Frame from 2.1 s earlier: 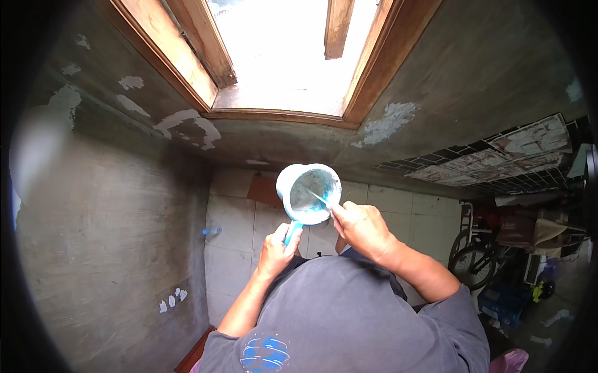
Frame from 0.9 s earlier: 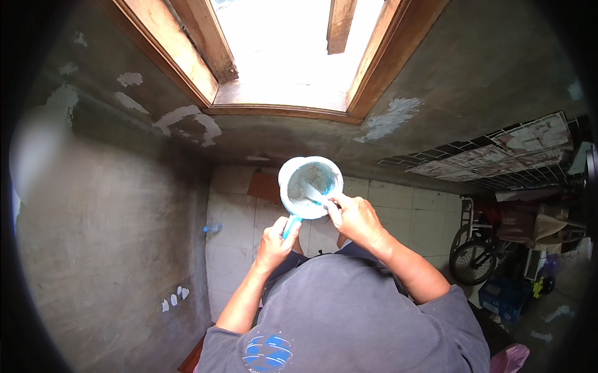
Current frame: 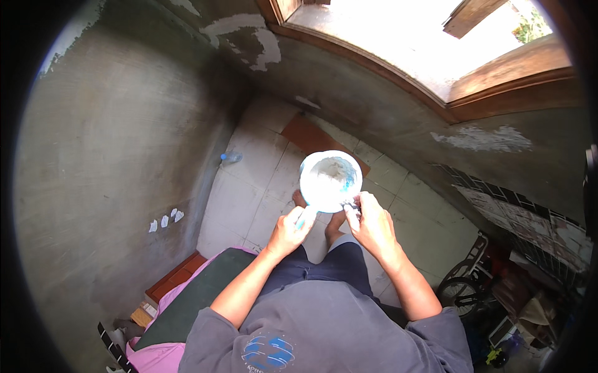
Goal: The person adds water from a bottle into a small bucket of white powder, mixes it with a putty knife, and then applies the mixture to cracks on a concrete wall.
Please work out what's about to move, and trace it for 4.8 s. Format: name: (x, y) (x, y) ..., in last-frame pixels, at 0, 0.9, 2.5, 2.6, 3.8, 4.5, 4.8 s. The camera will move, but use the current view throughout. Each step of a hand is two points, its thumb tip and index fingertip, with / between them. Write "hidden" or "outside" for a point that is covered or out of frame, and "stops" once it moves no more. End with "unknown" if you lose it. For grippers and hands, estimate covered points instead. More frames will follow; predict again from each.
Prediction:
turquoise plastic dipper bucket: (331, 181) (242, 188) (234, 192) stops
metal putty knife: (348, 204) (243, 189) stops
clear plastic water bottle: (233, 158) (233, 158) (233, 192) (234, 193) (243, 198) stops
blue bottle cap: (224, 157) (224, 157) hidden hidden (226, 180) stops
left hand: (314, 217)/(306, 217) (244, 204)/(246, 210) (233, 204)/(218, 205) (234, 205)/(219, 205) (243, 208)/(235, 205) stops
right hand: (347, 211)/(357, 200) (248, 161)/(249, 148) (216, 203)/(220, 197) (217, 203)/(220, 198) (231, 175)/(225, 174) stops

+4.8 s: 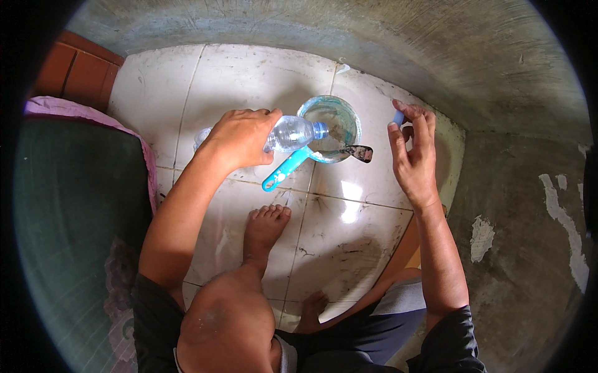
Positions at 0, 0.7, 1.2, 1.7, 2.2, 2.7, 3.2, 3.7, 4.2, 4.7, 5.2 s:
turquoise plastic dipper bucket: (333, 129) (333, 129) (333, 129) (333, 129) (325, 130) (329, 138) (333, 146) (331, 147) (336, 154) stops
metal putty knife: (347, 152) (347, 152) (347, 152) (347, 152) (347, 152) (347, 152) (351, 163) (350, 185) (361, 168) (347, 161) (345, 161)
clear plastic water bottle: (278, 134) (296, 126) (316, 125) (387, 94) (417, 135) (421, 143) (427, 141) stops
blue bottle cap: (398, 117) (365, 115) (375, 118) (443, 108) (445, 136) (449, 143) (457, 143) stops
left hand: (265, 155)/(274, 121) (284, 146)/(286, 108) (301, 148)/(305, 100) (359, 118)/(375, 62) (305, 161)/(285, 160) (313, 178)/(305, 183) (312, 181)/(299, 184) (313, 183)/(299, 185) (318, 191)/(302, 191) stops
right hand: (393, 125)/(395, 105) (365, 128)/(365, 102) (373, 122)/(380, 108) (446, 86)/(447, 104) (445, 129)/(452, 128) (444, 135)/(457, 128) (357, 167)/(363, 164) (367, 201)/(364, 198) (354, 173)/(358, 163) (358, 185)/(354, 167) (361, 182)/(351, 165)

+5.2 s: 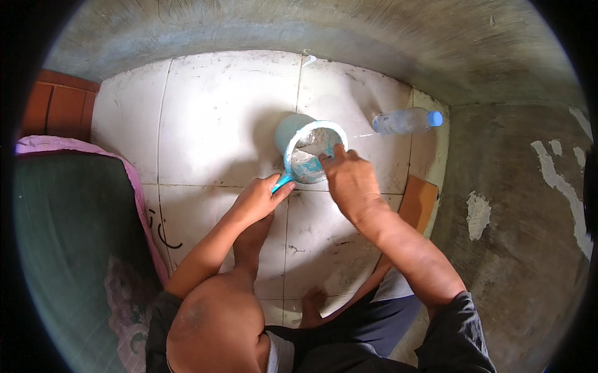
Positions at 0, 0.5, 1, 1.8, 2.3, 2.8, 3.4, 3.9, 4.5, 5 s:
metal putty knife: (316, 154) (324, 151) (326, 155) (323, 156) (323, 159) (330, 150) (320, 159) (333, 158) (329, 144) (337, 168)
right hand: (339, 173)/(327, 157) (340, 170)/(331, 161) (342, 175)/(333, 166) (340, 170)/(336, 164) (330, 165)/(329, 164) (337, 165)/(336, 160) (336, 184)/(324, 166) (339, 166)/(337, 158) (347, 171)/(337, 151) (335, 174)/(335, 165)

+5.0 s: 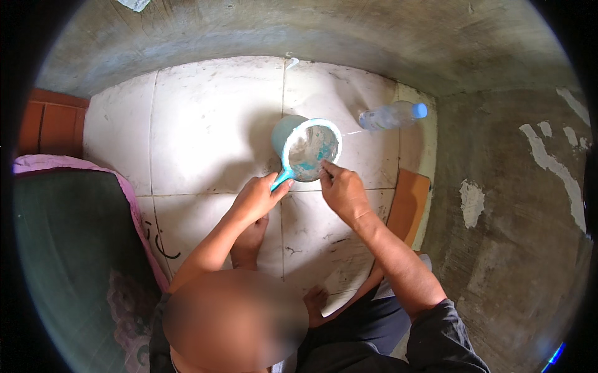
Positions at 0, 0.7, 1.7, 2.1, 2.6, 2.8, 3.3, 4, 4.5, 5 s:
metal putty knife: (323, 167) (310, 157) (312, 143) (308, 166) (310, 159) (308, 169) (314, 170) (315, 151) (313, 156) (314, 163)
right hand: (323, 173)/(322, 164) (324, 173)/(320, 161) (332, 163)/(321, 150) (324, 183)/(317, 174) (328, 178)/(318, 167) (324, 189)/(315, 177) (328, 184)/(317, 171) (333, 175)/(325, 158) (331, 173)/(324, 163) (329, 174)/(322, 166)

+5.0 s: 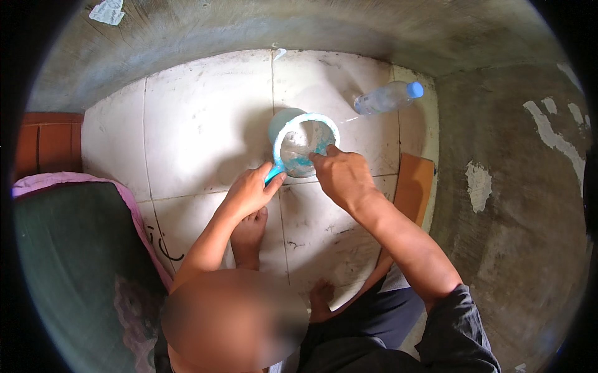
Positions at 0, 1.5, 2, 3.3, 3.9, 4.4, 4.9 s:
right hand: (325, 164)/(317, 156) (322, 154)/(318, 150) (327, 162)/(319, 157) (322, 168)/(320, 166) (329, 158)/(327, 153) (329, 163)/(324, 157) (333, 159)/(330, 154)

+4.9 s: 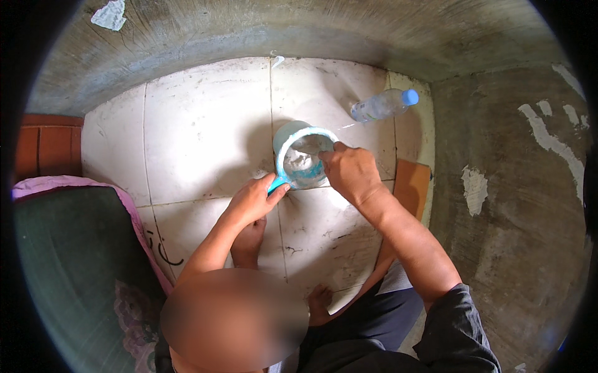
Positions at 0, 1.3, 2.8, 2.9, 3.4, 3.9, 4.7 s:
turquoise plastic dipper bucket: (306, 155) (295, 145) (304, 157) stops
metal putty knife: (314, 152) (302, 139) (312, 163) (310, 172) (304, 160) (304, 168) (312, 167)
left hand: (287, 187)/(276, 185) (274, 181)/(272, 177) (283, 190)/(271, 186) stops
right hand: (330, 165)/(327, 161) (307, 168)/(304, 147) (332, 180)/(326, 175) (330, 184)/(324, 178) (322, 176)/(317, 170) (320, 181)/(313, 171) (324, 179)/(323, 172)

